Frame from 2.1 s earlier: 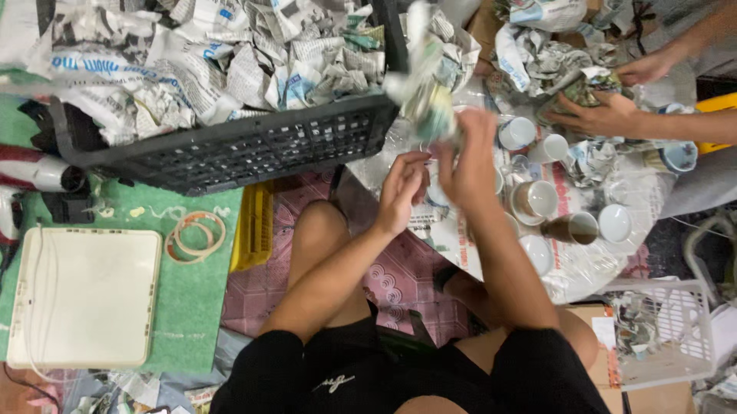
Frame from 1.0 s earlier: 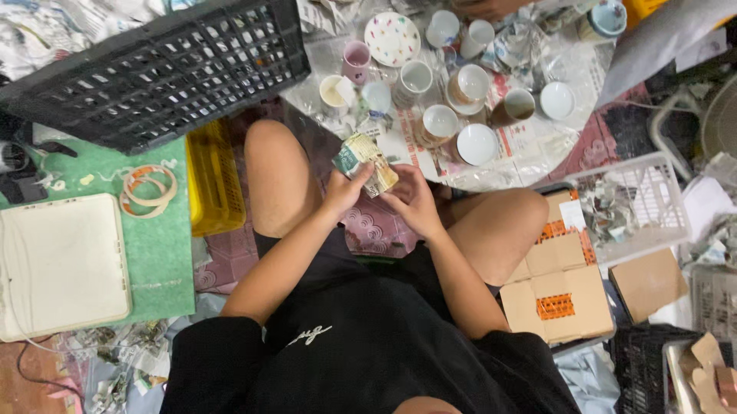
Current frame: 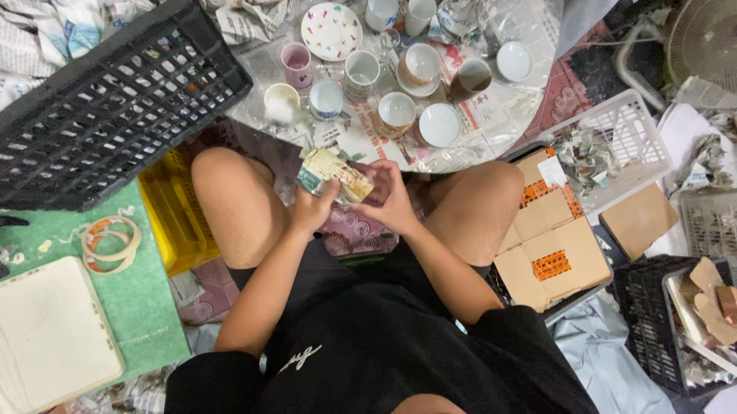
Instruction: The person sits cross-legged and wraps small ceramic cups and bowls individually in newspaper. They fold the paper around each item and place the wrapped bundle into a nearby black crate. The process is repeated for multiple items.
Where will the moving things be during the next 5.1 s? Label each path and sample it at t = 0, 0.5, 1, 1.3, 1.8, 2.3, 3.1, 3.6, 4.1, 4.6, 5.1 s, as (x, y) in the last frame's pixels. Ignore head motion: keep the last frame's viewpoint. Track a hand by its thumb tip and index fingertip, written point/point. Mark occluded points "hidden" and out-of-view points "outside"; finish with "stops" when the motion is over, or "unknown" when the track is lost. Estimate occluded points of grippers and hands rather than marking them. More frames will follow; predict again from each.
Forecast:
green and yellow newspaper piece: (334, 177) (355, 182) (337, 198) (334, 192) (338, 195) (380, 204) (430, 231) (419, 205) (410, 204) (373, 175) (370, 197)
small clear glass: hidden hidden (393, 196) (414, 190) (432, 151) (530, 181) (517, 123) (523, 115) (523, 115) hidden hidden
left hand: (333, 180)/(331, 167) (337, 179)/(339, 183) (309, 177)/(318, 182) (296, 170)/(305, 170) (308, 182)/(319, 177) (371, 182)/(381, 185) (430, 214)/(431, 224) (410, 197)/(412, 194) (404, 208)/(403, 184) (359, 174)/(339, 135) (364, 189)/(342, 141)
right hand: (355, 210)/(372, 169) (375, 210)/(395, 174) (391, 212)/(400, 182) (423, 183)/(430, 173) (452, 160)/(437, 141) (533, 187)/(518, 168) (504, 116)/(520, 104) (524, 114)/(560, 104) (417, 200)/(429, 165) (389, 186)/(384, 179) (391, 193)/(384, 184)

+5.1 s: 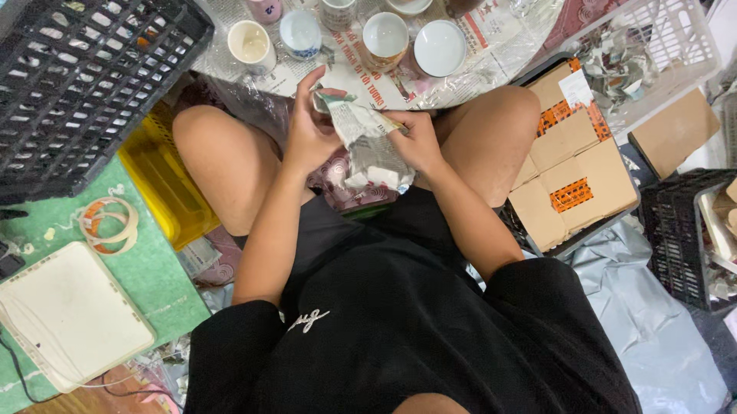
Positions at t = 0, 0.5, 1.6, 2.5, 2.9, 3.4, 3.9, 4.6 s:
green and yellow newspaper piece: (364, 136) (372, 127) (418, 87) (375, 143) (375, 134) (382, 151) (377, 158) (379, 127)
left hand: (355, 127)/(321, 72) (353, 111)/(326, 77) (371, 145)/(364, 147) (363, 136)/(359, 109) (331, 120)/(344, 123) (359, 123)/(362, 107) (359, 124)/(360, 115) (353, 118)/(352, 113)
right hand: (388, 127)/(379, 118) (397, 117)/(389, 115) (462, 85)/(460, 71) (404, 118)/(402, 104) (426, 104)/(417, 104) (402, 114)/(423, 91) (400, 115)/(398, 109) (399, 120)/(405, 104)

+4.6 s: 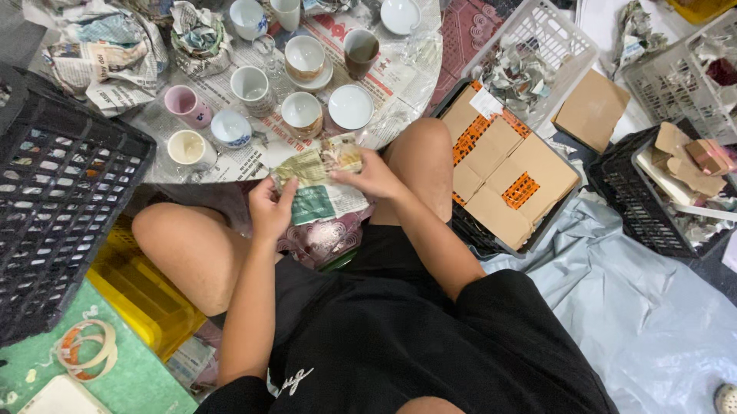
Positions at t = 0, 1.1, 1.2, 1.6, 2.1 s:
left hand: (295, 180)/(294, 176) (278, 195)/(289, 188) (276, 200)/(288, 188) (307, 194)/(305, 190) (309, 192)/(305, 186)

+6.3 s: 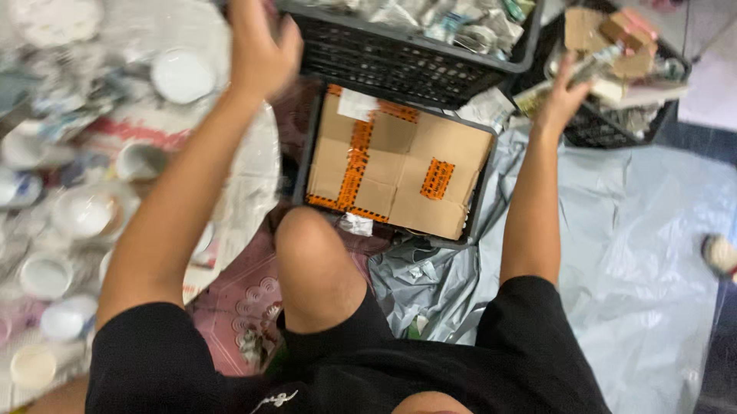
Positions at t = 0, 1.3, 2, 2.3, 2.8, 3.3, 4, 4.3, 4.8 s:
green and yellow newspaper piece: (593, 67) (130, 296) (139, 297) (137, 298) (140, 289) (138, 300) (123, 290) (132, 292) (113, 307)
right hand: (568, 46)/(588, 45) (142, 273)/(130, 268) (138, 269)/(127, 267) (146, 266)/(128, 262) (151, 277)/(143, 270) (134, 289)/(121, 285) (135, 279)/(116, 269) (145, 275)/(128, 275) (129, 289)/(112, 281)

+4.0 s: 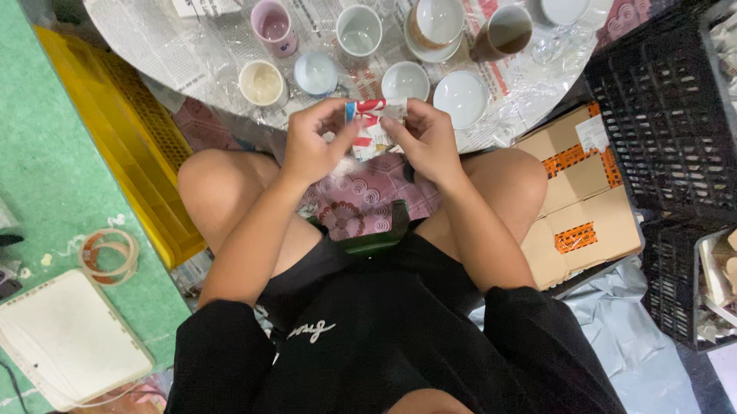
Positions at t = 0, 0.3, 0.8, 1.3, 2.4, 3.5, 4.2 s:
green and yellow newspaper piece: (374, 124) (379, 133) (373, 134) (464, 191) hidden hidden hidden
left hand: (361, 125)/(362, 108) (350, 130)/(364, 117) (355, 136)/(363, 117) (450, 186)/(455, 176) (520, 221)/(535, 184) (351, 73)/(352, 48) (335, 78)/(335, 49)
right hand: (386, 124)/(384, 104) (391, 128)/(386, 117) (386, 130)/(387, 113) (485, 193)/(481, 181) outside/(728, 127) (361, 12)/outside outside

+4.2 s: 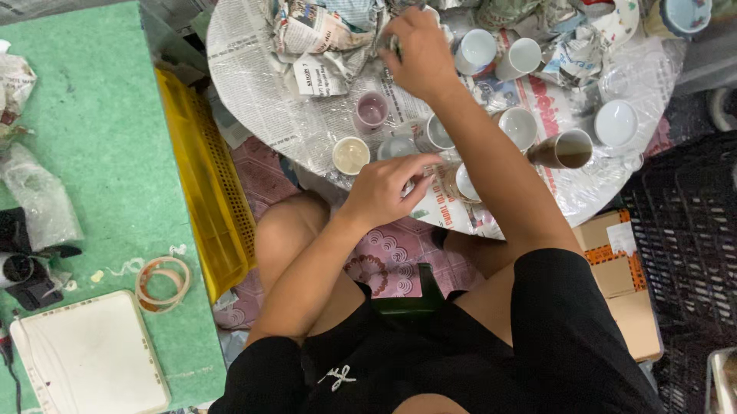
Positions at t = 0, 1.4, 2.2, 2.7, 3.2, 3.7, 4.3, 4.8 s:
large newspaper sheet with red and blue print: hidden (411, 26) (445, 166) (458, 181) (455, 189) (462, 164) (488, 157) (499, 171)
left hand: (428, 179)/(438, 159) (383, 122)/(364, 83) (433, 181)/(442, 169) (441, 192)/(447, 150) (428, 198)/(451, 157) (406, 194)/(413, 151) (436, 187)/(421, 136) (408, 159)/(421, 153)
right hand: (385, 53)/(388, 38) outside (480, 167)/(474, 145) (480, 220)/(496, 174) (478, 192)/(490, 183) (551, 165)/(556, 163) (493, 192)/(565, 156) (582, 162)/(580, 150)

